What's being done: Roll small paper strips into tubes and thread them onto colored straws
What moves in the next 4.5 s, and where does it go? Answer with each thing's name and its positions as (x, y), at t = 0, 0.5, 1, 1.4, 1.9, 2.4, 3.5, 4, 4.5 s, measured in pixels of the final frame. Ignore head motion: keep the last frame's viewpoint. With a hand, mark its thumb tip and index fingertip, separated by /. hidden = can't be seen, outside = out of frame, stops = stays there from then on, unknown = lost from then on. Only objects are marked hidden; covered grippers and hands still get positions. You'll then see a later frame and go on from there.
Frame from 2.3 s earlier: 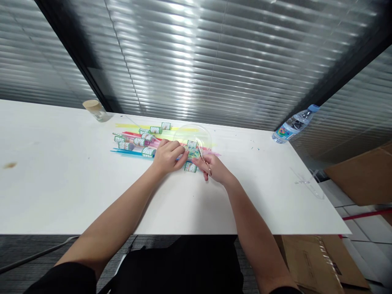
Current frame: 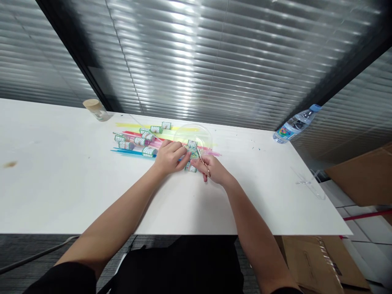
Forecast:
left hand: (188, 153)/(183, 157) (188, 153)/(183, 157) (188, 153)/(183, 157) (187, 151)/(183, 155) (187, 150)/(184, 153) (188, 152)/(186, 154) (189, 153)/(187, 155) (188, 151)/(189, 149) (187, 150)/(189, 148)

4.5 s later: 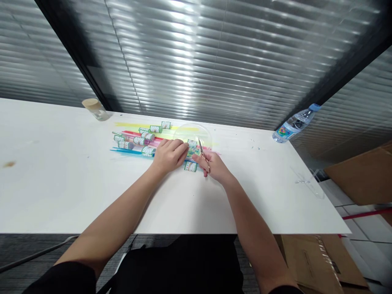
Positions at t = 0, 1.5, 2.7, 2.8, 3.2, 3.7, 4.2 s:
right hand: (190, 159)/(203, 166) (189, 162)/(204, 168) stops

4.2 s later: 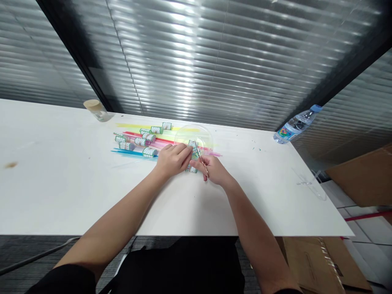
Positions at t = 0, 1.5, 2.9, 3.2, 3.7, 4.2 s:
rose-gold scissors: (202, 162) (199, 169) stops
right hand: (188, 165)/(205, 169) (187, 170)/(202, 174) (191, 171)/(200, 174) stops

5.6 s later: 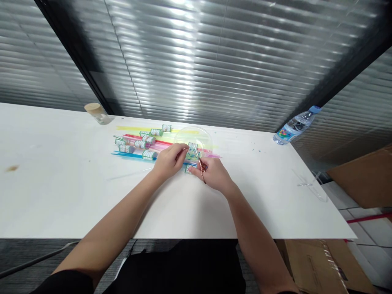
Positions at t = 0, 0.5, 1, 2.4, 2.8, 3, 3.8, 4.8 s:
rose-gold scissors: (200, 165) (203, 165) (201, 162) (200, 166) (199, 165) (198, 166) (196, 173) (195, 167)
translucent pale blue straw: (150, 152) (150, 152) (152, 159) (153, 162) (152, 162) (152, 162) (154, 166) (147, 165)
left hand: (185, 151)/(188, 149) (185, 151)/(188, 150) (187, 157)/(193, 154) (187, 157)/(189, 157) (187, 157)/(189, 158) (186, 157)/(187, 157) (187, 167)/(198, 157) (177, 145)/(196, 143)
right hand: (190, 170)/(204, 172) (192, 166)/(203, 170) (191, 166)/(195, 167) (188, 168)/(199, 174) (186, 167)/(198, 173) (184, 167)/(198, 173) (184, 173)/(198, 177) (179, 174)/(194, 178)

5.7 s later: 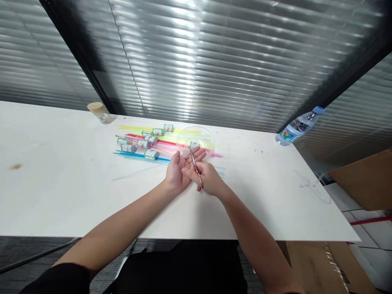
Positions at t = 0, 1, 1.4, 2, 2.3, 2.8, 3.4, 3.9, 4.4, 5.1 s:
rose-gold scissors: (197, 169) (204, 161) (200, 161) (208, 158) (212, 154) (212, 154) (212, 154) (214, 155) (220, 152) (207, 160)
translucent pale blue straw: (155, 167) (158, 165) (157, 166) (143, 166) (124, 182) (130, 161) (147, 161) (147, 160) (153, 152) (154, 150)
left hand: (182, 150)/(198, 145) (178, 146)/(197, 143) (179, 144)/(192, 139) (171, 140)/(186, 138) (168, 139)/(179, 146) (193, 148)/(187, 151) (198, 153)/(191, 154) (199, 155)/(193, 154) (189, 145)/(191, 149) (177, 136)/(184, 150)
right hand: (181, 174)/(196, 178) (195, 161)/(193, 157) (193, 162)/(193, 163) (200, 155)/(200, 156) (204, 153)/(204, 154) (205, 152)/(204, 152) (205, 153)/(204, 151) (202, 153)/(203, 152) (208, 148)/(209, 151) (194, 161)/(198, 166)

